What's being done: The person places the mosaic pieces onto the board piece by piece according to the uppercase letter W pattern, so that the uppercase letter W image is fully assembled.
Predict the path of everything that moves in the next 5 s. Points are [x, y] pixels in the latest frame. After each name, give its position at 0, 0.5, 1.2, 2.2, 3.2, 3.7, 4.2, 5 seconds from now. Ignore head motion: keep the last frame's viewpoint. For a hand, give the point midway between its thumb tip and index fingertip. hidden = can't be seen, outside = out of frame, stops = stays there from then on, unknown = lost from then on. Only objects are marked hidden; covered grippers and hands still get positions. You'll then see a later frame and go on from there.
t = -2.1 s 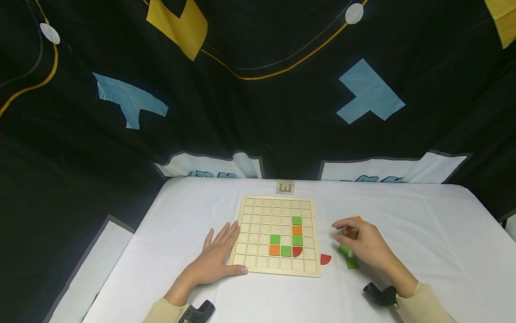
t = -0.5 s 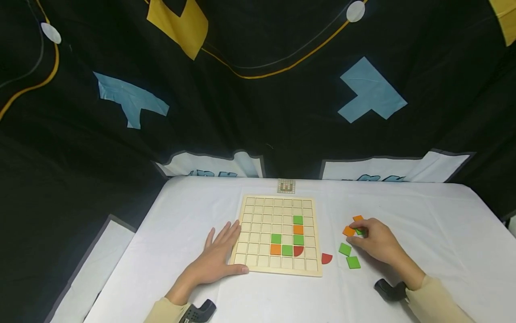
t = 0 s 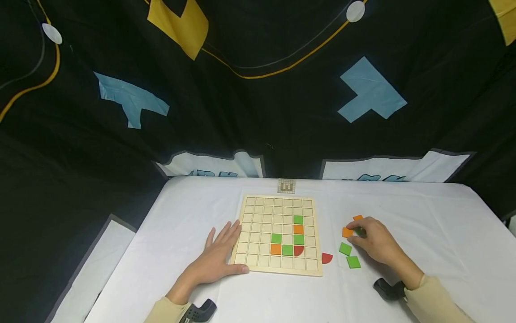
orange square tile: [347, 232] [343, 229] [328, 224] [300, 226] [283, 226] [279, 227] stops
right hand: [340, 234] [336, 229] [320, 225] [292, 225] [276, 226] [272, 226] stops

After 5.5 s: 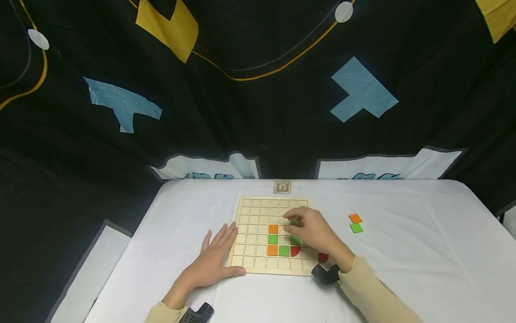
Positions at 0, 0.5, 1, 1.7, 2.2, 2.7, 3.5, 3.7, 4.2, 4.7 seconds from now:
green square tile: [342, 248] [342, 248] [342, 248] [342, 248] [341, 244] [341, 244] [339, 241] [337, 240] [325, 239] [312, 241]
right hand: [278, 222] [301, 224] [324, 232] [334, 244] [332, 243] [334, 243] [333, 241] [330, 240] [319, 239] [306, 241]

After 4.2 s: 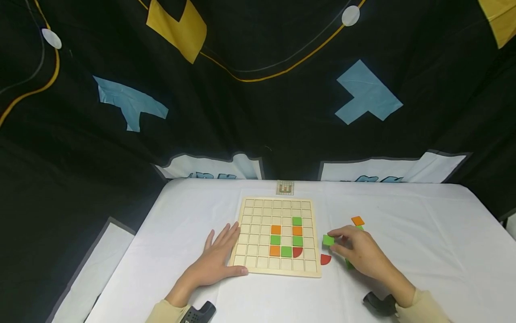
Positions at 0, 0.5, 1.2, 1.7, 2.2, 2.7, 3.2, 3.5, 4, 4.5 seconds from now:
green square tile: [328, 240] [315, 242] [300, 243] [287, 246] [276, 247] [267, 249] stops
right hand: [322, 240] [309, 242] [294, 243] [281, 245] [270, 247] [262, 248] [260, 249] [258, 249] [258, 249] [264, 245]

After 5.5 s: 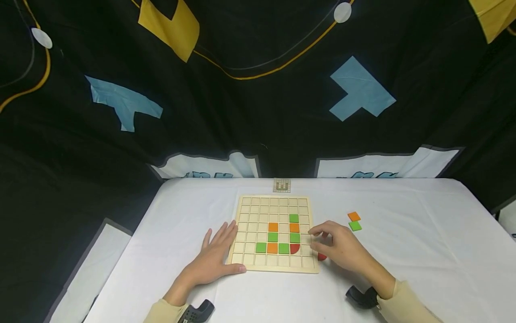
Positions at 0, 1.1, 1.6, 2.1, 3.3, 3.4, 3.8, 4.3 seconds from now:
red quarter-circle tile: [322, 257] [322, 255] [322, 255] [324, 256] [323, 248] [323, 248] [316, 250] [299, 249]
right hand: [303, 239] [314, 253] [315, 255] [316, 254] [318, 249] [317, 249] [311, 250] [294, 249]

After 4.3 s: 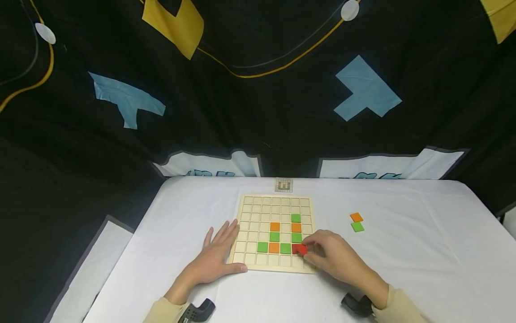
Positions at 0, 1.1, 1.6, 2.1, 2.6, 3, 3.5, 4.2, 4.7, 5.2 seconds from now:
red quarter-circle tile: [302, 249] [273, 247] [263, 246] [253, 246] stops
right hand: [296, 250] [268, 248] [258, 247] [249, 246] [247, 246] [248, 247] [248, 246] [254, 238] [276, 234] [303, 237]

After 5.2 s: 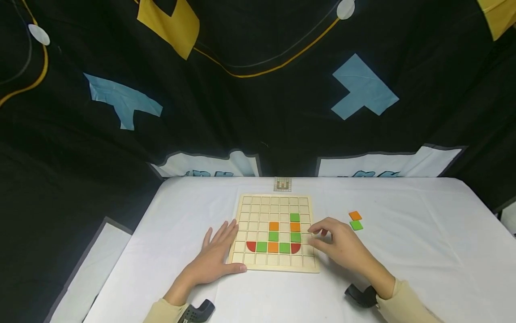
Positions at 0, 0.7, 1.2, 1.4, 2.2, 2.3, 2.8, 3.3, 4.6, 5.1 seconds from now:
green square tile: [353, 258] [353, 258] [353, 258] [353, 258] [353, 259] [353, 259] [352, 258] [348, 255] [324, 248] [315, 248]
right hand: [302, 236] [333, 249] [341, 253] [343, 257] [347, 259] [347, 259] [345, 258] [342, 256] [319, 249] [309, 248]

